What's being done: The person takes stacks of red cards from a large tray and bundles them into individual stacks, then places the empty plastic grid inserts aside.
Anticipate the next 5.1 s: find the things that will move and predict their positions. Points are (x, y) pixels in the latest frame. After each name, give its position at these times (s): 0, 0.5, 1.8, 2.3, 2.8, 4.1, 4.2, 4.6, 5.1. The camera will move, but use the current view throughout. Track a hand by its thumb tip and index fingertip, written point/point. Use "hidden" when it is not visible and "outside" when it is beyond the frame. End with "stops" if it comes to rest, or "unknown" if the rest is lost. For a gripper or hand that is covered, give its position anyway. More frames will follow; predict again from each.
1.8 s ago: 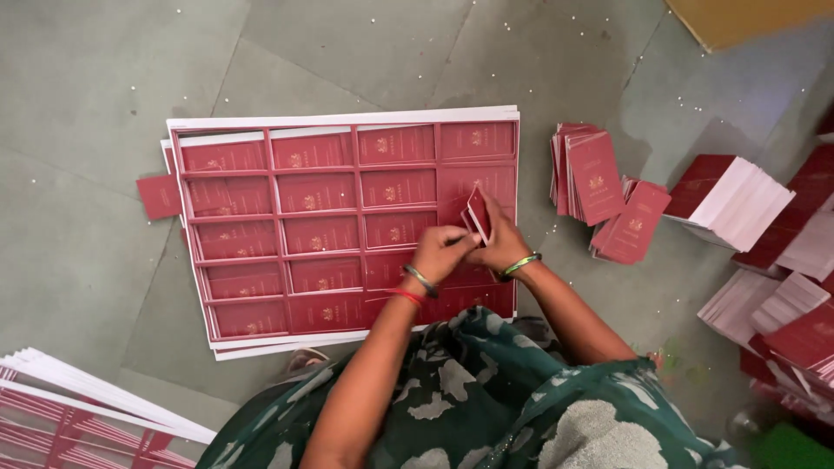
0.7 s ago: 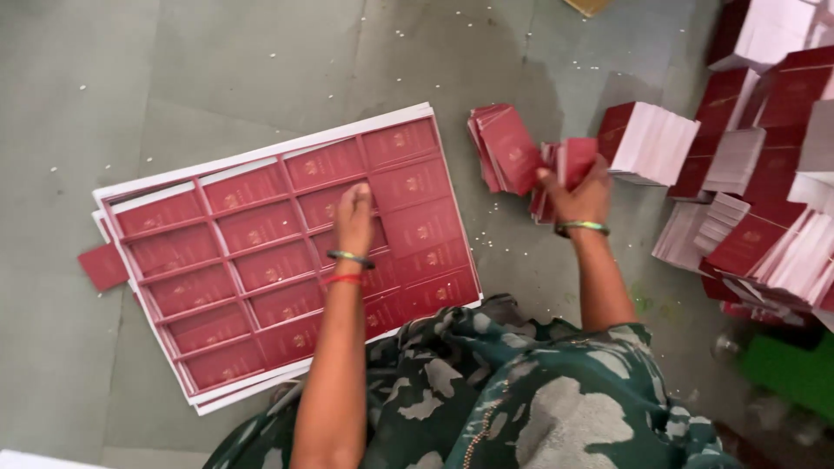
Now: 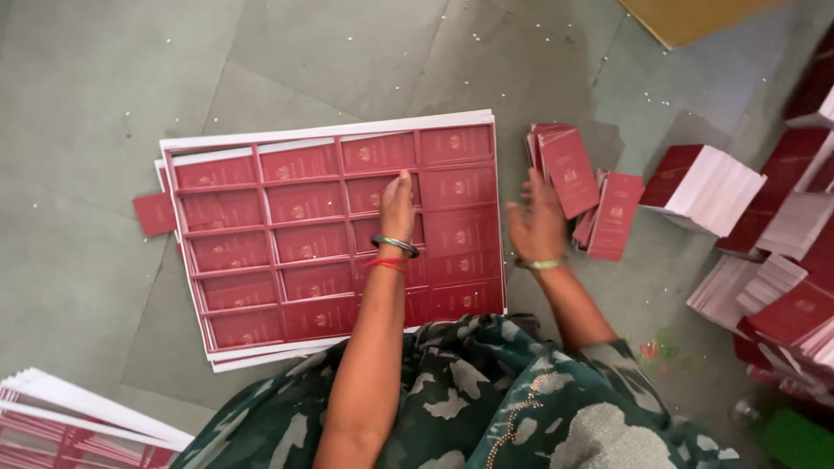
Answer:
bunch of red cards with white backs: hidden hidden hidden hidden hidden hidden hidden (461, 190) (446, 196)
left hand: (404, 173)/(414, 179) (411, 177)/(417, 177) (437, 172)/(427, 205) (428, 162)/(427, 194) (429, 159)/(426, 193) (427, 167)/(425, 189) (426, 164)/(423, 188) stops
right hand: (517, 202)/(541, 171) (479, 191)/(496, 172) (497, 160)/(487, 173) (496, 150)/(492, 171) (465, 185)/(488, 157) (447, 224)/(457, 179) (451, 226)/(457, 177) (452, 201)/(450, 177) (455, 211)/(451, 181)

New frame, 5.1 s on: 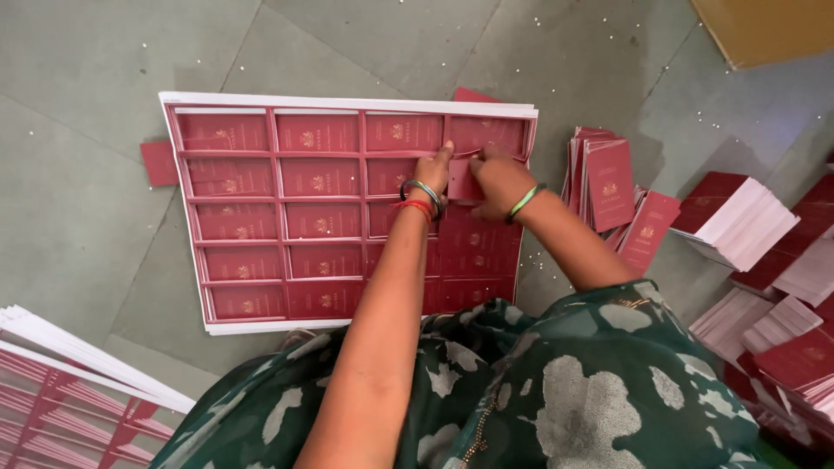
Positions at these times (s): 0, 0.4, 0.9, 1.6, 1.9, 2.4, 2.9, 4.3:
bunch of red cards with white backs: (472, 180) (471, 179) (469, 191) (500, 214) (501, 214) (516, 204) (499, 188) (524, 152)
left hand: (450, 140)/(443, 167) (451, 143)/(453, 173) (452, 151)/(454, 173) (469, 152)/(461, 165) (466, 149)/(470, 158) (461, 150)/(460, 171) (459, 150)/(461, 167) (456, 155)/(462, 170)
right hand: (479, 197)/(479, 165) (467, 204)/(477, 167) (476, 200)/(471, 171) (493, 201)/(499, 186) (488, 208)/(493, 196) (516, 191)/(515, 183) (500, 186)/(502, 153) (521, 173)/(521, 158)

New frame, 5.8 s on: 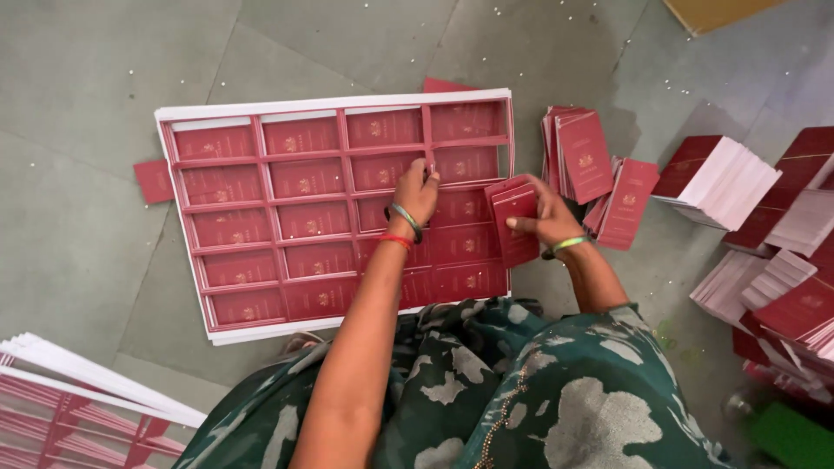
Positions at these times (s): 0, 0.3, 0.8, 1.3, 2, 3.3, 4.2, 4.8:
bunch of red cards with white backs: (513, 221) (512, 225) (510, 224) (513, 224) (477, 224) (472, 256) (448, 256) (449, 267)
left hand: (436, 171)/(428, 164) (427, 176)/(416, 158) (440, 182)/(438, 195) (438, 188)/(434, 211) (433, 189)/(443, 214) (437, 207)/(445, 206) (448, 218)/(445, 228) (448, 213)/(446, 228)
right hand: (507, 222)/(517, 172) (507, 222)/(506, 186) (505, 222)/(504, 184) (519, 223)/(511, 186) (474, 227)/(455, 199) (487, 250)/(464, 213) (426, 270)/(445, 236) (423, 277)/(448, 252)

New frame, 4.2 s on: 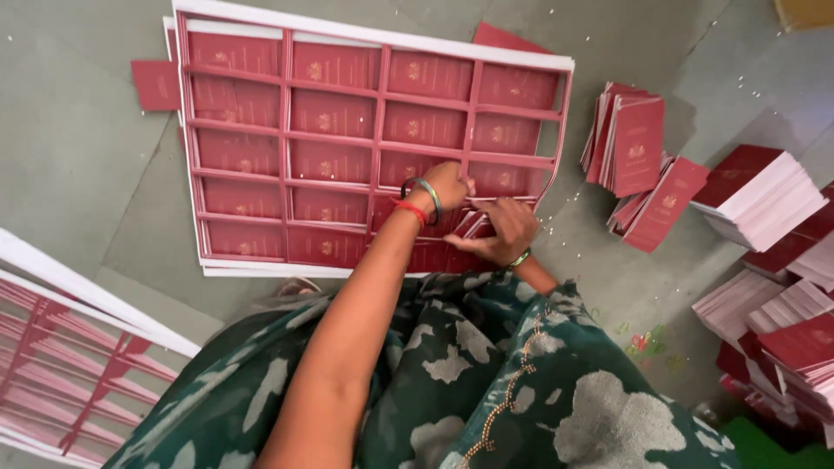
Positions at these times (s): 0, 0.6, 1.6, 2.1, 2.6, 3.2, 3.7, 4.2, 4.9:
stack of red die-cut grid sheets: (367, 150) (372, 154) (374, 154) (379, 150) (380, 150) (382, 149) (379, 142) (385, 150) (385, 150)
bunch of red cards with white backs: (474, 227) (472, 238) (491, 247) (509, 231) (482, 239) (493, 244) (519, 258) (557, 205) (528, 230)
left hand: (474, 184)/(468, 194) (476, 178)/(470, 194) (463, 225)/(474, 210) (471, 224)/(475, 185) (471, 227)/(474, 180) (478, 211)/(475, 180) (478, 203)/(472, 169) (513, 196)/(493, 165) (532, 244)/(552, 211)
right hand: (447, 237)/(476, 205) (442, 244)/(475, 223) (469, 253)/(490, 229) (505, 223)/(499, 204) (466, 242)/(475, 211) (479, 259)/(495, 229) (508, 268)/(525, 245) (594, 147)/(570, 173) (537, 183)/(525, 162)

